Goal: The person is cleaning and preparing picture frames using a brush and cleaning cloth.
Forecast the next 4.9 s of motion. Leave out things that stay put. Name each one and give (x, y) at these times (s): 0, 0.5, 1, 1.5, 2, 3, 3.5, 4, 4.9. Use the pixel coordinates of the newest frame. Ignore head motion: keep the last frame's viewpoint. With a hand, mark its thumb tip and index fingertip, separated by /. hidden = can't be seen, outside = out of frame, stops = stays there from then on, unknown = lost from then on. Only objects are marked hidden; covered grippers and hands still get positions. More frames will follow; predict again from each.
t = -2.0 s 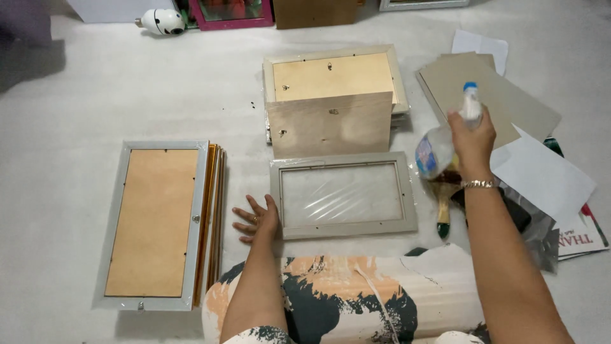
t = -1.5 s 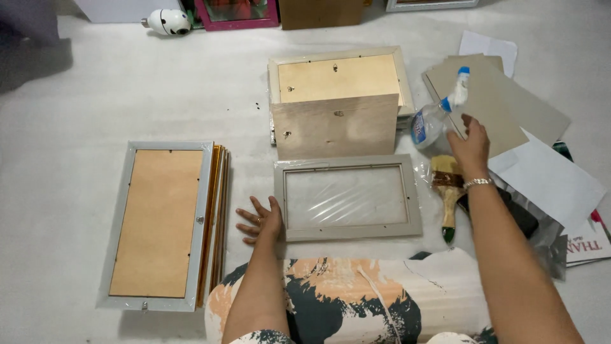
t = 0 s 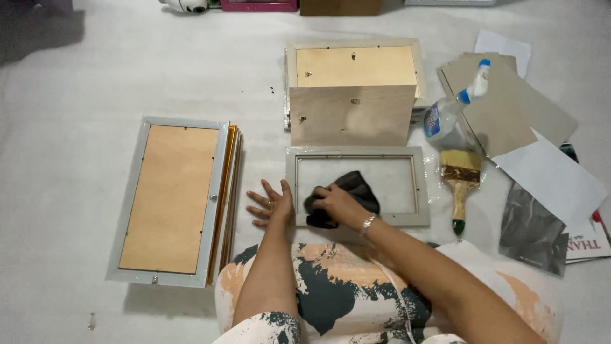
black cleaning cloth: (346, 198) (413, 200) (377, 195) (385, 194) (318, 186) (308, 174) (407, 185) (324, 183) (364, 199)
right hand: (325, 209)/(317, 207) (392, 206)/(385, 202) (359, 194)/(351, 179) (388, 195)/(380, 180) (311, 189)/(306, 172) (303, 177)/(303, 161) (406, 179)/(408, 163) (318, 185)/(322, 166) (359, 195)/(347, 185)

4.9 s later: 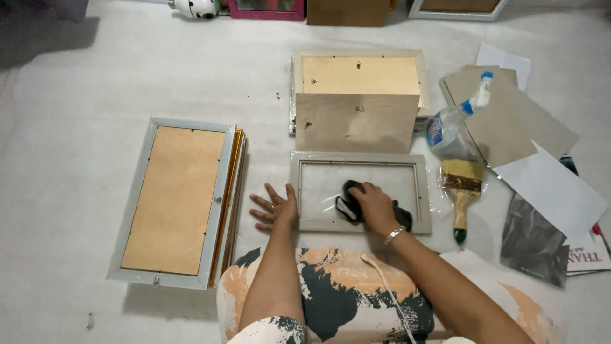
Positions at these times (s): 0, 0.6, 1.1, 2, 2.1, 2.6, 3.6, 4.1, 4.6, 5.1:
black cleaning cloth: (368, 204) (417, 210) (362, 208) (443, 209) (422, 210) (336, 206) (346, 208) (401, 197) (322, 205) (320, 183)
right hand: (361, 201)/(350, 191) (409, 205)/(392, 209) (351, 206)/(335, 205) (426, 210)/(414, 215) (406, 207)/(395, 212) (315, 209)/(306, 213) (329, 202)/(319, 200) (401, 195)/(397, 177) (311, 204)/(307, 188) (313, 183)/(311, 166)

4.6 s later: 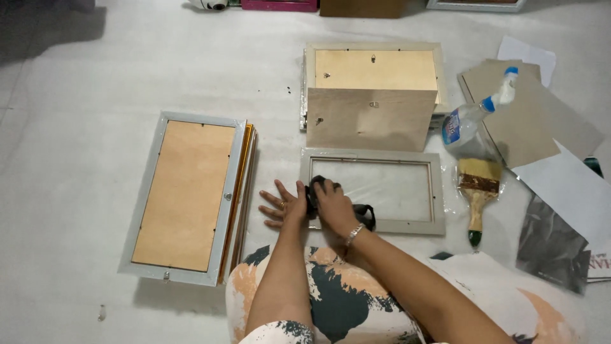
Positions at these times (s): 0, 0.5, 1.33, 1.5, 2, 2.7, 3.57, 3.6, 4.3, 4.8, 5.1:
black cleaning cloth: (332, 203) (330, 180) (413, 189) (401, 190) (329, 187) (396, 189) (427, 208) (425, 207) (357, 210) (395, 205) (332, 208)
right hand: (320, 201)/(316, 185) (322, 180)/(321, 163) (415, 178)/(423, 170) (398, 176)/(413, 171) (319, 187)/(314, 169) (386, 179)/(397, 174) (433, 205)/(422, 191) (431, 203)/(422, 190) (355, 214)/(345, 206) (395, 202)/(379, 192) (324, 208)/(315, 203)

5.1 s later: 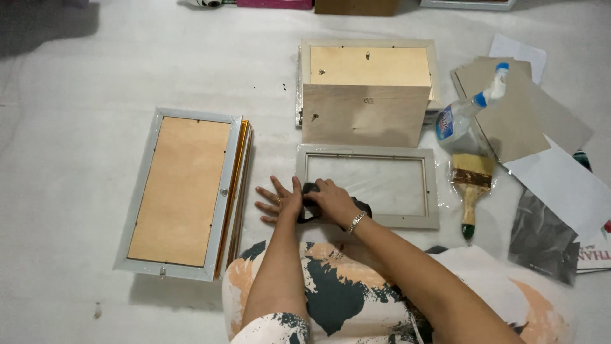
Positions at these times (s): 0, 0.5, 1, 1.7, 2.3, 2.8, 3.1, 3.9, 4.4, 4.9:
black cleaning cloth: (327, 203) (443, 208) (367, 206) (409, 209) (406, 183) (386, 202) (372, 187) (348, 209) (353, 186) (374, 189)
right hand: (320, 203)/(311, 198) (436, 206)/(425, 207) (361, 204)/(349, 207) (405, 206)/(393, 209) (401, 171)/(396, 159) (375, 201)/(369, 191) (359, 177)/(357, 164) (330, 212)/(319, 203) (343, 182)/(332, 170) (362, 188)/(354, 181)

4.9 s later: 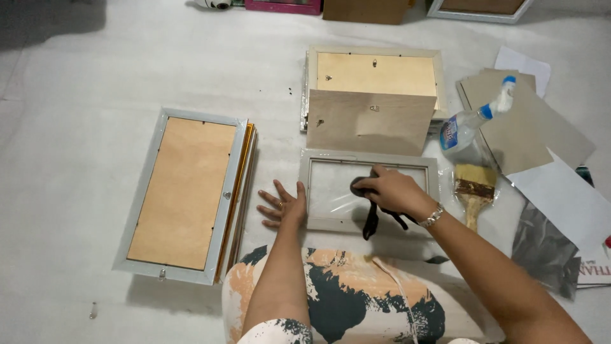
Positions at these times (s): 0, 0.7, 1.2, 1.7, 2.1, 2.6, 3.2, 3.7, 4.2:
black cleaning cloth: (380, 198) (346, 201) (337, 205) (333, 180) (346, 216) (358, 188) (386, 183) (391, 215) (392, 222)
left hand: (300, 182)/(274, 184) (300, 181)/(276, 184) (300, 181)/(276, 183) (300, 180)/(276, 183) (300, 181)/(275, 184) (299, 181)/(274, 183) (300, 182)/(275, 184) (313, 206)/(290, 196) (350, 245)/(339, 220)
right hand: (367, 196)/(360, 189) (334, 201)/(320, 192) (325, 201)/(314, 192) (320, 173)/(314, 161) (332, 219)/(319, 214) (343, 182)/(331, 172) (373, 176)/(361, 166) (378, 213)/(361, 204) (384, 224)/(364, 212)

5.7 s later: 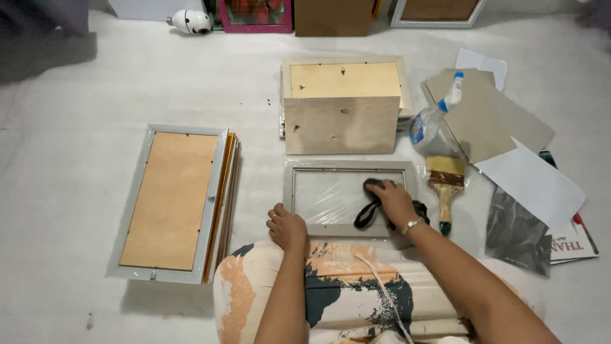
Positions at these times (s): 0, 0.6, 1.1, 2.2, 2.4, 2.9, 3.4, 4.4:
black cleaning cloth: (387, 202) (389, 219) (397, 219) (399, 224) (397, 201) (377, 211) (362, 221) (340, 194)
left hand: (292, 218)/(281, 207) (297, 213)/(282, 203) (294, 214)/(283, 204) (296, 216)/(284, 204) (295, 215)/(284, 204) (294, 216)/(285, 204) (296, 215)/(285, 204) (288, 200)/(287, 202)
right hand: (386, 196)/(367, 186) (394, 217)/(377, 203) (398, 211)/(392, 195) (398, 213)/(405, 209) (395, 188)/(401, 175) (378, 210)/(355, 198) (347, 223)/(328, 214) (331, 190)/(322, 179)

